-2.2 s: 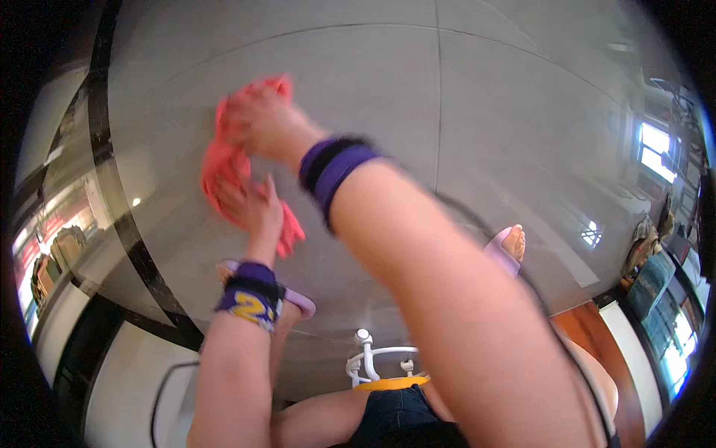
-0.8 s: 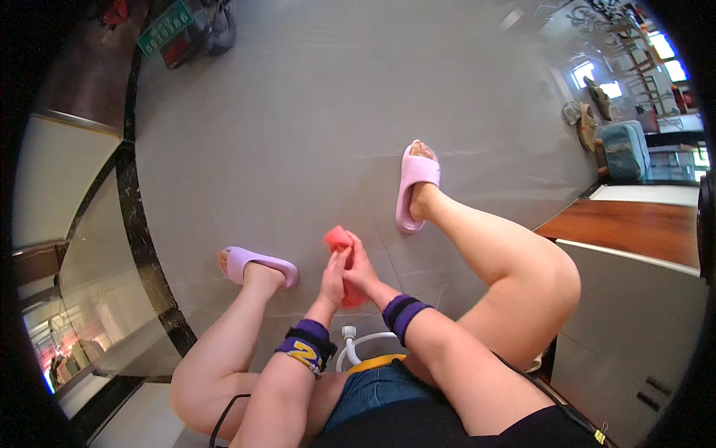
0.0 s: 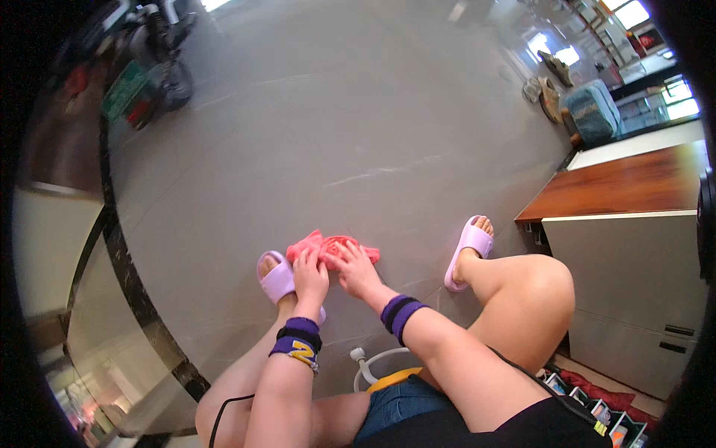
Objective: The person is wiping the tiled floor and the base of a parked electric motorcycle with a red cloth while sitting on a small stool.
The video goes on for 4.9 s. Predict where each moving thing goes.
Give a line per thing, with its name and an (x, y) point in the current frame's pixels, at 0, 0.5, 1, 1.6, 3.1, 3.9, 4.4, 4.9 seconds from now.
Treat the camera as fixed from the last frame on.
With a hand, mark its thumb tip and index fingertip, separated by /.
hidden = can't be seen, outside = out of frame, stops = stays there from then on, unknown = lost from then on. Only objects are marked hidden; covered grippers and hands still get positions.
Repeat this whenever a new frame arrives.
red cloth: (332, 248) (304, 195) (406, 106) (353, 242) (479, 190) (395, 185) (373, 260) (367, 289)
left hand: (321, 269)/(315, 254) (302, 207)/(290, 188) (408, 137)/(405, 116) (330, 284)/(338, 254) (469, 216)/(470, 199) (385, 211)/(391, 192) (347, 298)/(360, 277) (341, 308)/(348, 291)
right hand: (339, 282)/(326, 259) (309, 202)/(301, 189) (411, 127)/(411, 115) (347, 265)/(348, 245) (466, 210)/(480, 200) (399, 198)/(406, 186) (364, 290)/(373, 271) (352, 307)/(366, 291)

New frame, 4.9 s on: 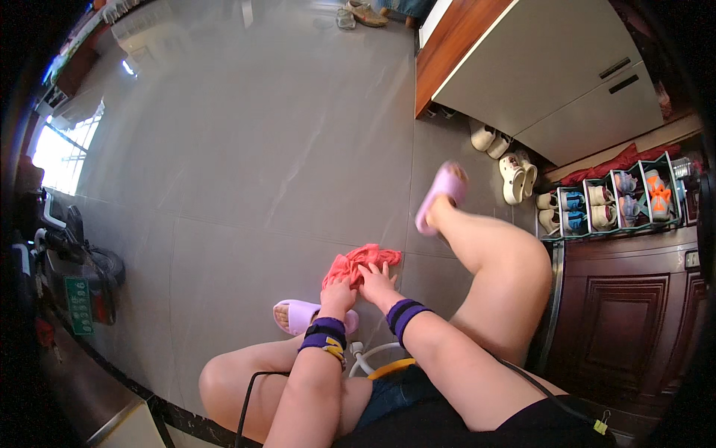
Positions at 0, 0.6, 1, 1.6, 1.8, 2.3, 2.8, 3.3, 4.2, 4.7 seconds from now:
red cloth: (359, 264) (336, 226) (374, 138) (393, 240) (380, 205) (455, 167) (430, 226) (371, 222) (370, 301) (350, 244)
left hand: (355, 294)/(349, 278) (345, 260)/(326, 243) (389, 168)/(379, 149) (376, 284)/(375, 257) (380, 246)/(371, 221) (450, 203)/(453, 185) (396, 245)/(405, 237) (370, 220)/(376, 208) (361, 330)/(353, 311) (355, 294)/(341, 275)
right hand: (362, 287)/(360, 267) (334, 235)/(328, 221) (383, 147)/(385, 133) (377, 248)/(385, 235) (372, 206)/(378, 186) (456, 174)/(464, 162) (409, 231)/(428, 223) (372, 242)/(375, 219) (377, 314)/(366, 309) (349, 267)/(344, 247)

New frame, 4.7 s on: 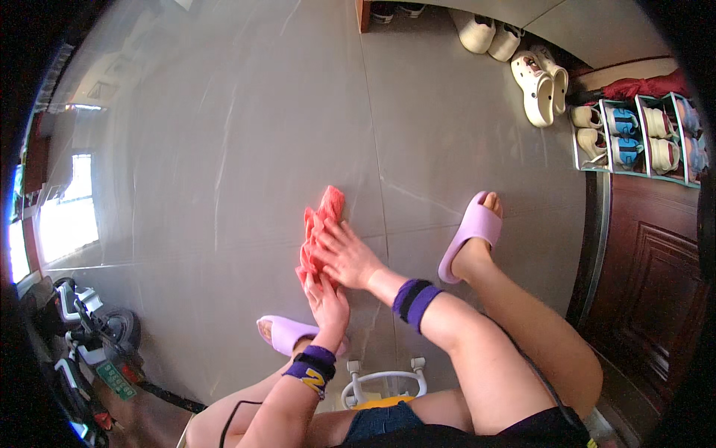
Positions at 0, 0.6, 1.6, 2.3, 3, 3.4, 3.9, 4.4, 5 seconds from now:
red cloth: (320, 235) (360, 90) (376, 270) (383, 253) (519, 182) (437, 258) (404, 189) (473, 246) (338, 301)
left hand: (342, 291)/(320, 273) (391, 143)/(382, 112) (374, 309)/(371, 285) (371, 294)/(367, 267) (497, 222)/(505, 201) (387, 280)/(397, 273) (384, 225)/(399, 203) (440, 266)/(453, 260) (322, 320)/(330, 310)
right hand: (320, 271)/(307, 248) (384, 98)/(385, 77) (374, 288)/(384, 259) (372, 255)/(388, 225) (513, 189)/(530, 175) (413, 266)/(440, 254) (402, 190)/(415, 165) (461, 251)/(488, 244) (330, 318)/(353, 300)

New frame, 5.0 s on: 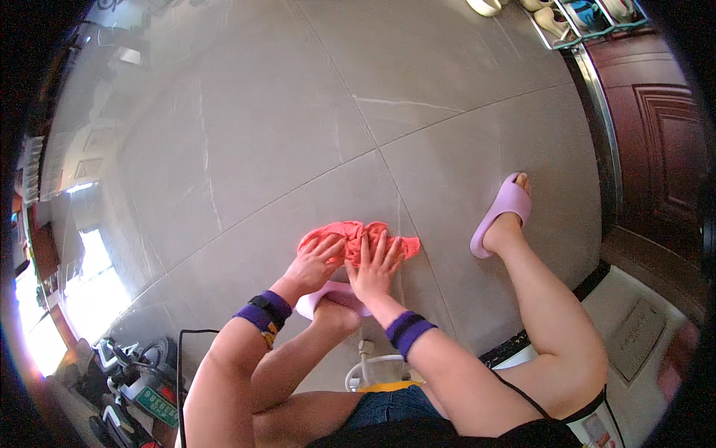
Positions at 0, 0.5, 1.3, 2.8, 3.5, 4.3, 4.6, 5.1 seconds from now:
red cloth: (355, 240) (341, 129) (402, 269) (410, 290) (408, 240) (535, 229) (473, 265) (484, 190)
left hand: (343, 265)/(350, 253) (318, 151)/(335, 134) (404, 307)/(398, 281) (387, 331)/(390, 320) (392, 286)/(380, 262) (506, 246)/(521, 230) (428, 285)/(448, 265) (467, 215)/(476, 190)
right hand: (353, 262)/(369, 233) (348, 154)/(346, 131) (418, 280)/(404, 271) (415, 297)/(403, 291) (380, 263)/(389, 234) (523, 231)/(541, 227) (453, 266)/(474, 255) (487, 191)/(502, 172)

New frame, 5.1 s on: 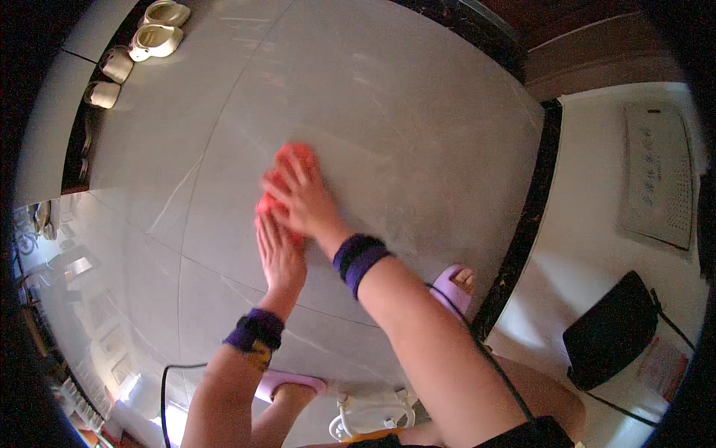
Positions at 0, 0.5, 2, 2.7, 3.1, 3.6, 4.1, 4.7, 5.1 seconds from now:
red cloth: (284, 193) (430, 196) (341, 352) (344, 392) (344, 400) (334, 353) (324, 292) (342, 339) (367, 387)
left hand: (301, 225)/(281, 199) (411, 229)/(414, 200) (345, 368)/(334, 354) (331, 400)/(329, 395) (329, 410)/(324, 401) (322, 373)/(313, 359) (330, 311)/(314, 287) (340, 370)/(332, 350) (374, 409)/(357, 398)
right hand: (282, 193)/(276, 162) (418, 201)/(447, 186) (353, 367)/(337, 358) (354, 392)/(346, 383) (357, 399)/(353, 383) (350, 354)/(340, 341) (329, 298)/(321, 280) (346, 358)/(341, 342) (372, 404)/(359, 396)

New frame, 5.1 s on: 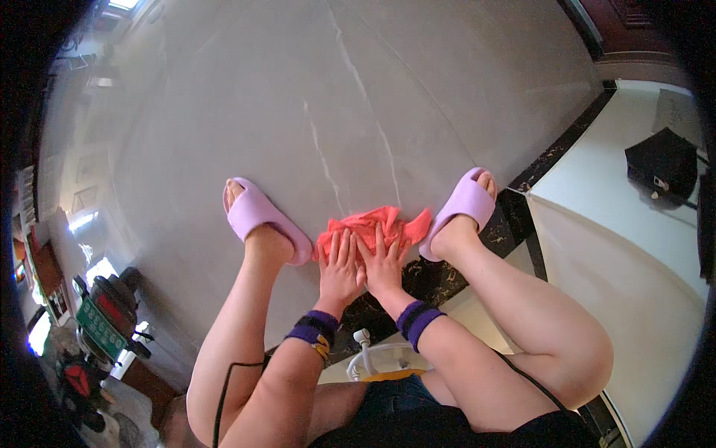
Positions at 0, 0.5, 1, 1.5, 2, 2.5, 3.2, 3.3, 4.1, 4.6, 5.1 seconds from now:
red cloth: (371, 230) (361, 190) (390, 269) (399, 288) (395, 292) (315, 258) (354, 297) (323, 283) (256, 314) (193, 269) (220, 316)
left hand: (361, 271)/(350, 241) (368, 218)/(351, 192) (391, 308)/(376, 284) (382, 308)/(377, 295) (409, 323)/(406, 301) (317, 283)/(306, 265) (373, 306)/(356, 293) (333, 292)/(317, 279) (268, 322)/(256, 311) (198, 284)/(191, 272) (237, 320)/(230, 320)
right hand: (360, 265)/(354, 239) (367, 213)/(354, 187) (390, 304)/(377, 282) (405, 303)/(394, 285) (408, 301)/(398, 287) (314, 268)/(298, 253) (368, 293)/(346, 283) (333, 283)/(312, 271) (281, 305)/(260, 303) (210, 279)/(193, 271) (238, 317)/(226, 318)

